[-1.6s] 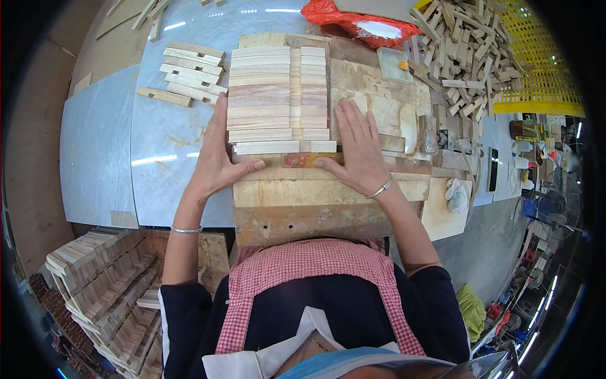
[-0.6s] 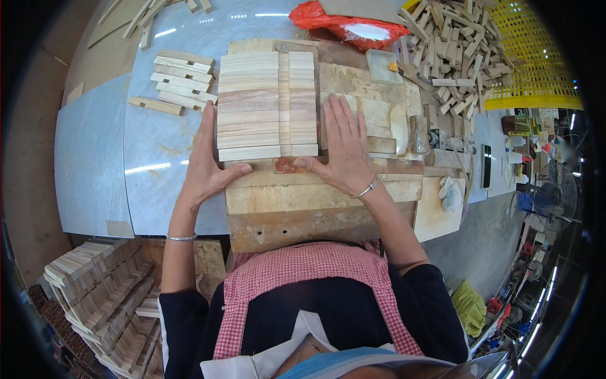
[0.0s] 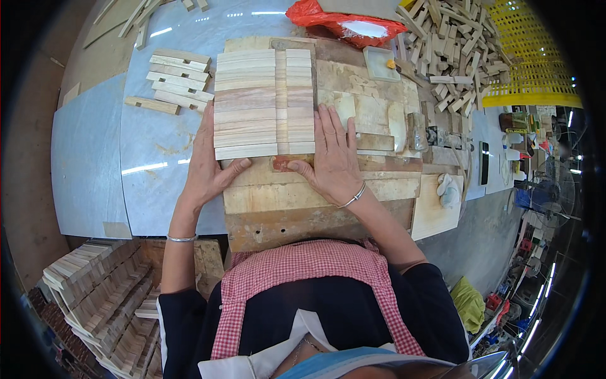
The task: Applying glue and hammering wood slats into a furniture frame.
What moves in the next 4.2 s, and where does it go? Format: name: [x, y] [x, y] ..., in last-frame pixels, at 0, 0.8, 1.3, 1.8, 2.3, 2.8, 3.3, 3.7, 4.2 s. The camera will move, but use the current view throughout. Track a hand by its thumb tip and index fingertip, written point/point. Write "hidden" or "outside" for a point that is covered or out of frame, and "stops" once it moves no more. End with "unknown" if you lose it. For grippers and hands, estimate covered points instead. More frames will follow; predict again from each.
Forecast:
left hand: [252, 159]/[216, 105] [215, 89]/[207, 69] [220, 75]/[214, 63] [272, 162]/[273, 121] [262, 157]/[264, 119] [261, 142]/[254, 101] [258, 80]/[240, 54] [241, 83]/[229, 58] [245, 81]/[233, 55]

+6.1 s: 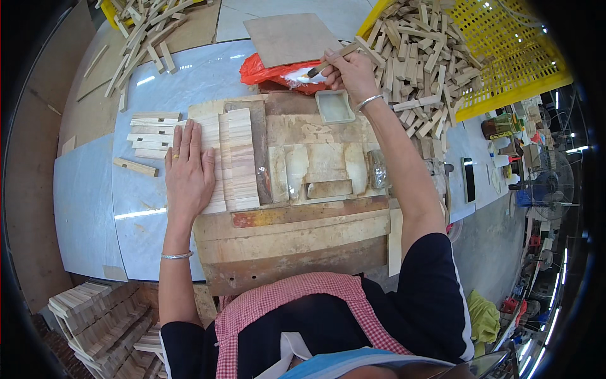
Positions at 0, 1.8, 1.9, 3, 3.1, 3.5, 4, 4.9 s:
wooden-handled glue brush: [331, 61] [235, 190] [228, 139] [226, 92] [227, 93] [236, 197] [245, 191] [219, 123]
right hand: [326, 50]/[321, 61] [235, 200]/[238, 190] [227, 140]/[238, 140] [224, 91]/[237, 94] [226, 91]/[237, 94] [232, 194]/[236, 190] [241, 184]/[246, 190] [219, 118]/[234, 119]

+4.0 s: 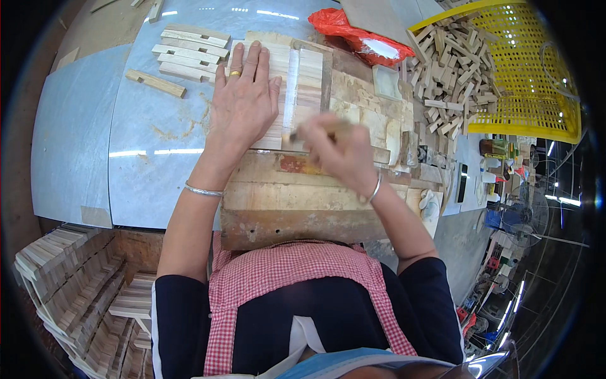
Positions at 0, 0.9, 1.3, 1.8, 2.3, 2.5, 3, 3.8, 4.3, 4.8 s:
wooden-handled glue brush: [317, 132] [309, 55] [302, 114] [319, 156] [320, 142] [314, 65] [300, 30] [306, 32] [308, 162] [319, 122]
right hand: [308, 125]/[305, 133] [295, 51]/[307, 59] [288, 113]/[300, 115] [303, 153]/[303, 148] [307, 135]/[306, 139] [302, 59]/[303, 74] [285, 29]/[301, 38] [293, 27]/[308, 46] [294, 154]/[297, 152] [304, 118]/[308, 126]

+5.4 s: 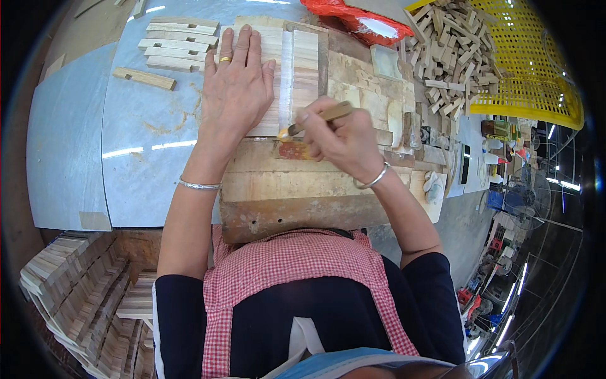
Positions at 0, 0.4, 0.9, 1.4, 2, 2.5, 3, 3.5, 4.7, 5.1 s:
wooden-handled glue brush: [315, 118] [311, 110] [305, 32] [292, 15] [299, 160] [371, 109] [408, 77] stops
crumpled white rag: [434, 186] [434, 186] [434, 186] [434, 186] [434, 186] [434, 186] [428, 183] [426, 182] [308, 24] [305, 32]
right hand: [301, 110]/[305, 123] [295, 102]/[301, 115] [289, 37]/[301, 47] [282, 21]/[297, 27] [290, 158]/[292, 154] [385, 107]/[368, 106] [410, 79]/[407, 80] [430, 185]/[438, 179] [317, 34]/[304, 23] [313, 45]/[303, 35]

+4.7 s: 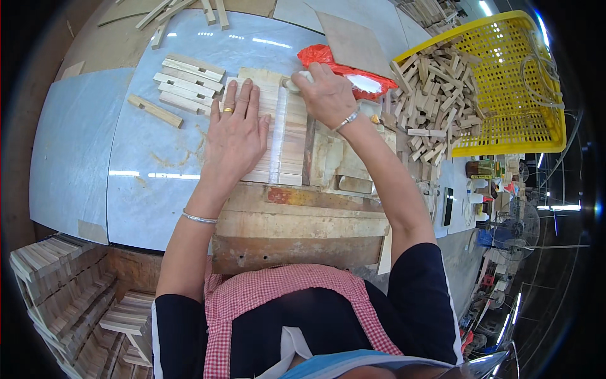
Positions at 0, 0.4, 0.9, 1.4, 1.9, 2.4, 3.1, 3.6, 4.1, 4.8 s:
crumpled white rag: [299, 81] [296, 90] [291, 175] [279, 124] [290, 81] [285, 79] [411, 212] [388, 225] [407, 233] [405, 241]
right hand: [307, 89]/[296, 79] [303, 100]/[295, 91] [300, 181]/[285, 171] [288, 131]/[275, 121] [299, 85]/[287, 80] [289, 80]/[279, 73] [408, 213]/[416, 202] [382, 224]/[398, 216] [401, 227]/[413, 223] [214, 163]/[222, 150]

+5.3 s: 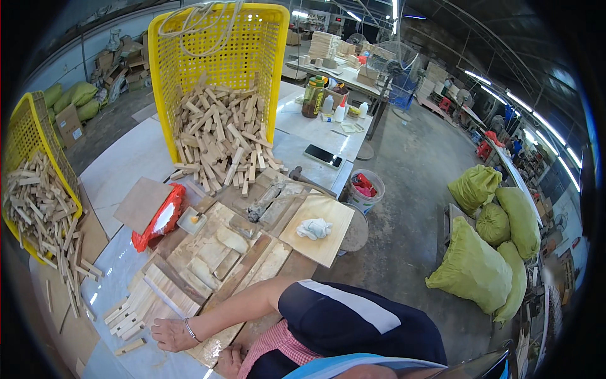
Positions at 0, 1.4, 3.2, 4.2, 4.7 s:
left hand: [237, 356]/[231, 347] [232, 357]/[227, 346] [207, 286]/[195, 273] [207, 286]/[196, 274] [254, 267]/[225, 255]
right hand: [172, 348]/[169, 342] [175, 257]/[176, 253] [227, 247]/[220, 246] [225, 261]/[216, 261] [220, 248]/[213, 250]

